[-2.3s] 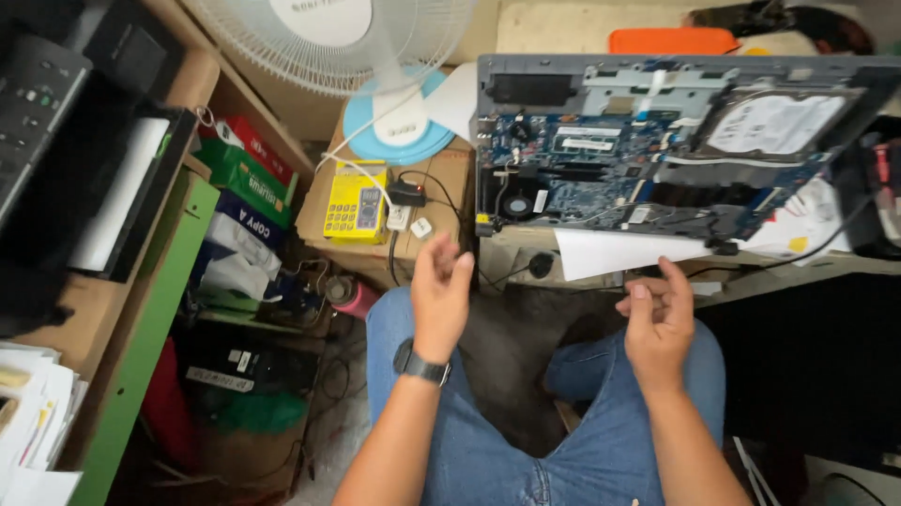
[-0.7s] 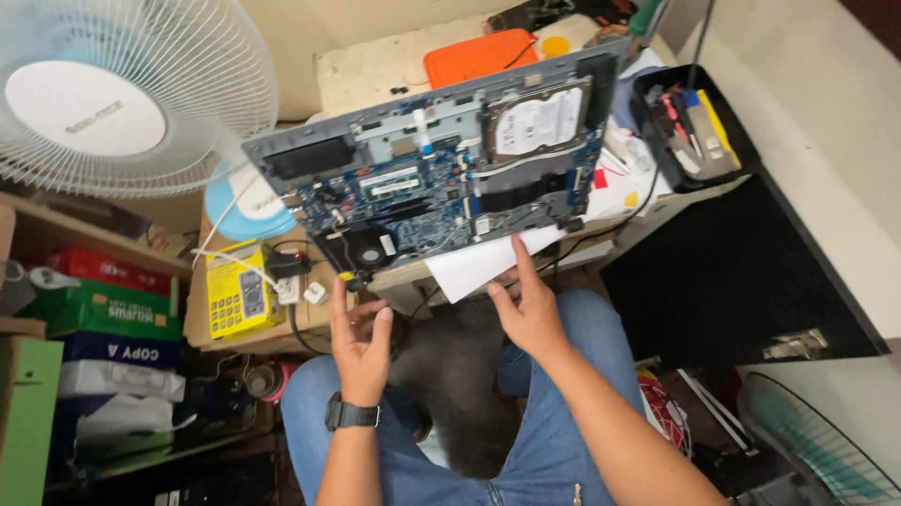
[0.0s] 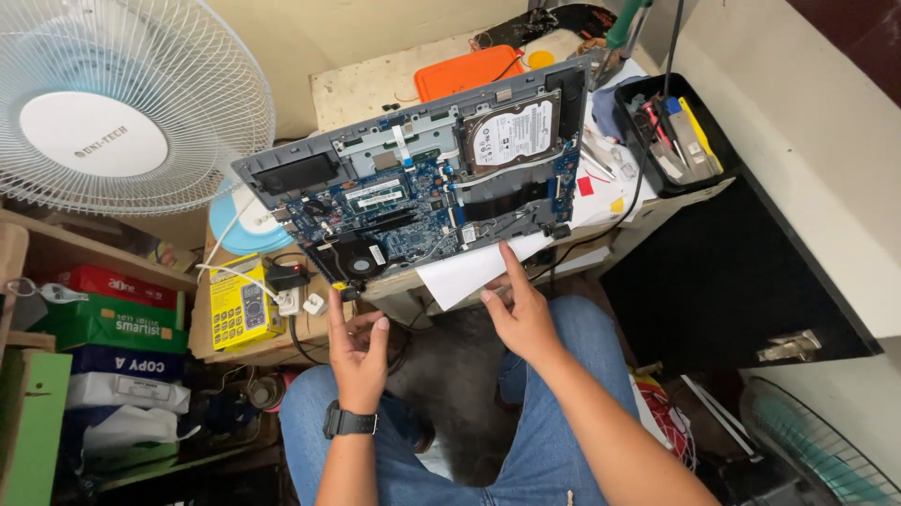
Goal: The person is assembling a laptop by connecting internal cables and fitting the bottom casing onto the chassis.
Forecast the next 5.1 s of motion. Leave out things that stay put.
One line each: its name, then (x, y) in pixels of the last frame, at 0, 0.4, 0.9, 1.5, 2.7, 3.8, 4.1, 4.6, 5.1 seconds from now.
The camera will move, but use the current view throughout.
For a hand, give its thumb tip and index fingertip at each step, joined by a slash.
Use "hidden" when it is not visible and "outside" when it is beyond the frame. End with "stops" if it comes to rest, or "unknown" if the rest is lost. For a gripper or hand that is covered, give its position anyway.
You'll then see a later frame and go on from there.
right hand: (490, 294)/(508, 243) (490, 296)/(508, 244) (491, 295)/(510, 243) (488, 295)/(510, 243) (452, 294)/(453, 245) (393, 277)/(389, 206) (389, 280)/(390, 206) (444, 261)/(453, 191) (434, 267)/(453, 187)

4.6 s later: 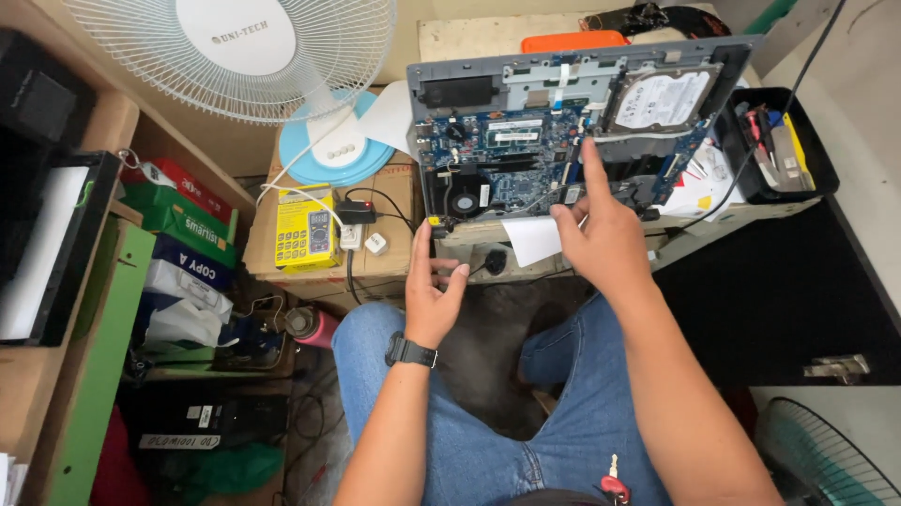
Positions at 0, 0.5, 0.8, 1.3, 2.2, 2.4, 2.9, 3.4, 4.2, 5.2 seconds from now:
gray laptop with exposed motherboard: (566, 135) (566, 135) (566, 135) (566, 135) (566, 135) (566, 135) (561, 129) (559, 153) (547, 151) (525, 246)
left hand: (461, 268)/(423, 223) (458, 271)/(421, 230) (457, 268)/(418, 226) (439, 243)/(422, 217) (405, 177)/(416, 174) (410, 167)/(421, 168) (416, 151)/(422, 156) (412, 155)/(406, 157) (419, 176)/(424, 175) (388, 302)/(425, 281)
right hand: (560, 209)/(589, 143) (545, 214)/(586, 140) (552, 210)/(581, 140) (576, 200)/(579, 136) (711, 123)/(702, 113) (701, 116)/(693, 106) (671, 112)/(664, 118) (651, 160)/(641, 150) (644, 152)/(644, 134) (655, 196)/(638, 169)

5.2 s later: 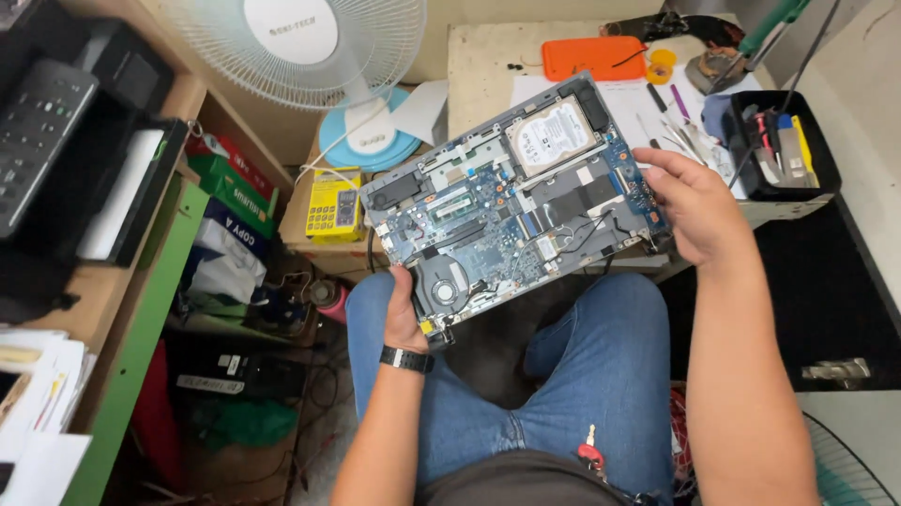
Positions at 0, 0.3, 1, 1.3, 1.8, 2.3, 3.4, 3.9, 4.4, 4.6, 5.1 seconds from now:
gray laptop with exposed motherboard: (514, 204) (498, 191) (493, 190) (496, 192) (514, 201) (536, 246) (523, 186) (527, 209) (526, 195) (532, 165) (536, 140)
left hand: (397, 266)/(433, 251) (399, 278)/(428, 260) (426, 267)/(448, 251) (431, 273)/(451, 257) (461, 277)/(466, 256) (398, 261)/(455, 229) (375, 247)/(439, 198) (400, 240)/(427, 227) (411, 238)/(435, 228) (413, 204)/(439, 196) (425, 185)/(444, 185)
right hand: (648, 174)/(635, 150) (635, 225)/(610, 231) (538, 267)/(553, 230) (533, 266)/(551, 223) (551, 253)/(565, 216) (603, 247)/(587, 209) (656, 214)/(614, 205) (673, 184)/(639, 176) (668, 161)/(643, 155) (675, 135)/(652, 139) (659, 111)/(651, 126)

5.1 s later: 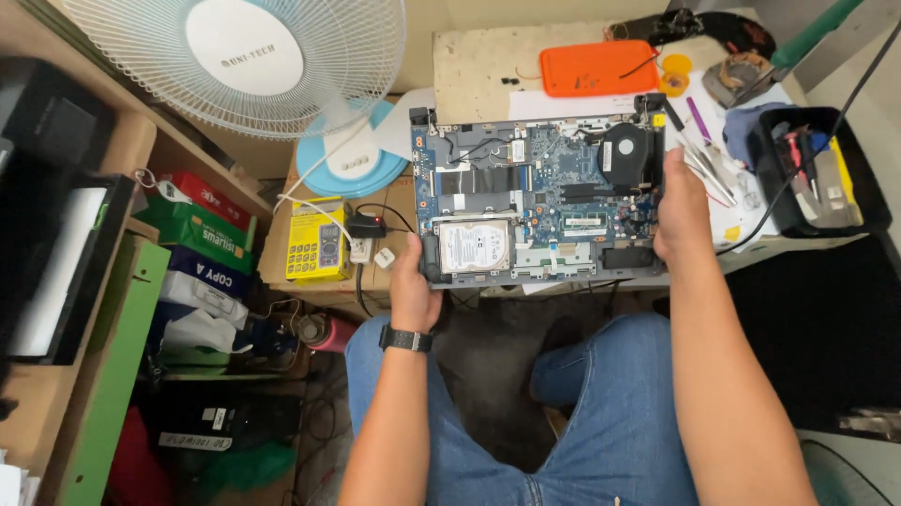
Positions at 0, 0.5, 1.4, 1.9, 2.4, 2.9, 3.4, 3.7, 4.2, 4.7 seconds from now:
left hand: (413, 235)/(434, 231) (413, 237)/(432, 229) (408, 238)/(426, 232) (410, 236)/(430, 232) (409, 236)/(429, 232) (411, 236)/(429, 231) (412, 234)/(431, 231) (411, 237)/(428, 237) (411, 233)/(415, 261) (413, 230)/(423, 257)

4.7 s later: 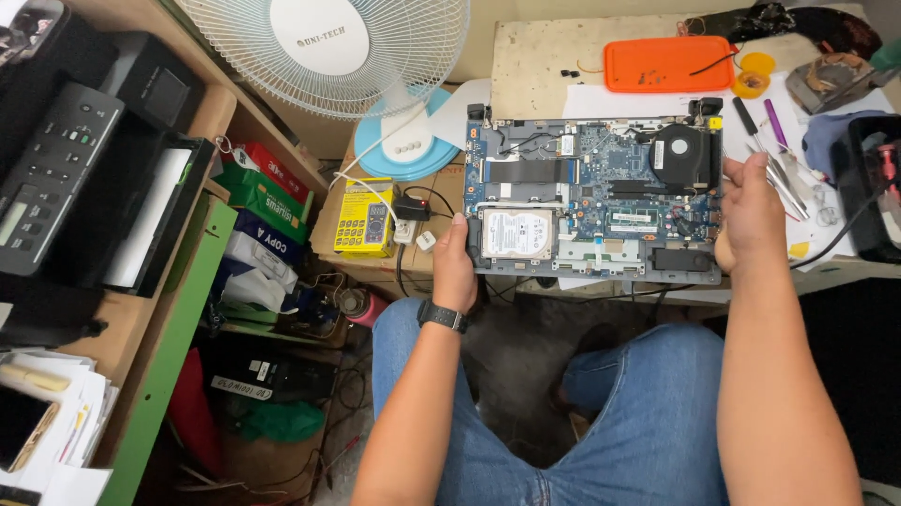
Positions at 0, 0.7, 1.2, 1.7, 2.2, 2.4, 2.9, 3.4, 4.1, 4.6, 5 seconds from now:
left hand: (458, 216)/(465, 243) (455, 222)/(471, 221) (459, 221)/(471, 218) (467, 195)/(463, 187) (489, 185)/(484, 192) (490, 185)/(483, 190) (478, 202)/(447, 194) (592, 469)/(587, 445) (580, 417)/(575, 428) (591, 362)/(590, 363) (554, 330)/(550, 337)
right hand: (764, 156)/(720, 158) (766, 157)/(725, 160) (768, 156)/(726, 157) (721, 139)/(706, 164) (735, 137)/(733, 150) (728, 146)/(723, 159) (672, 199)/(686, 179) (585, 237)/(579, 223) (557, 195)/(550, 185) (539, 223)/(539, 203) (579, 236)/(569, 224)

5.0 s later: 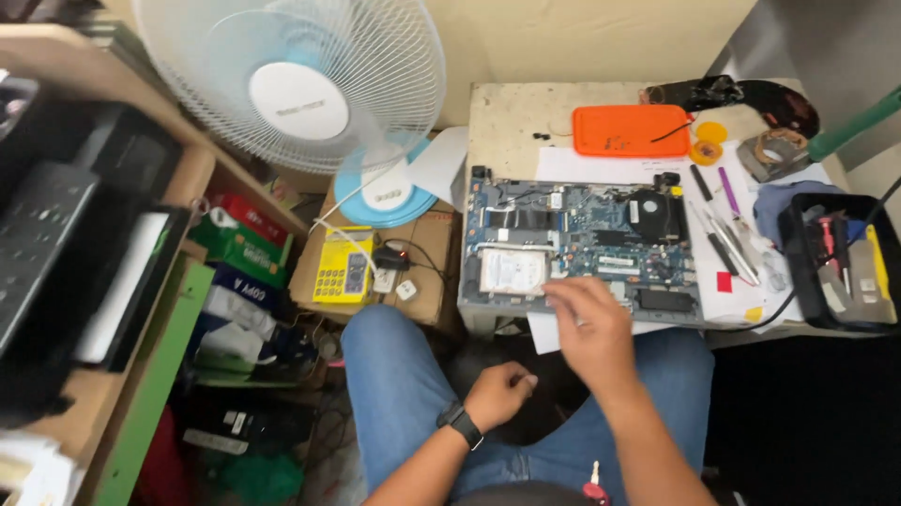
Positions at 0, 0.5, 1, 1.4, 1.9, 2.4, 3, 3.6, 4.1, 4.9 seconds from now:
left hand: (532, 379)/(529, 386) (474, 275)/(501, 229) (638, 423)/(646, 433) (569, 401)/(580, 379) (545, 316)/(528, 273) (547, 337)/(524, 280) stops
right hand: (553, 299)/(543, 289) (520, 371)/(519, 287) (712, 284)/(698, 266) (666, 298)/(668, 281) (657, 296)/(664, 283) (676, 298)/(671, 294) (654, 310)/(655, 300) (650, 312)/(656, 303) (642, 314)/(660, 295) (640, 310)/(658, 292)

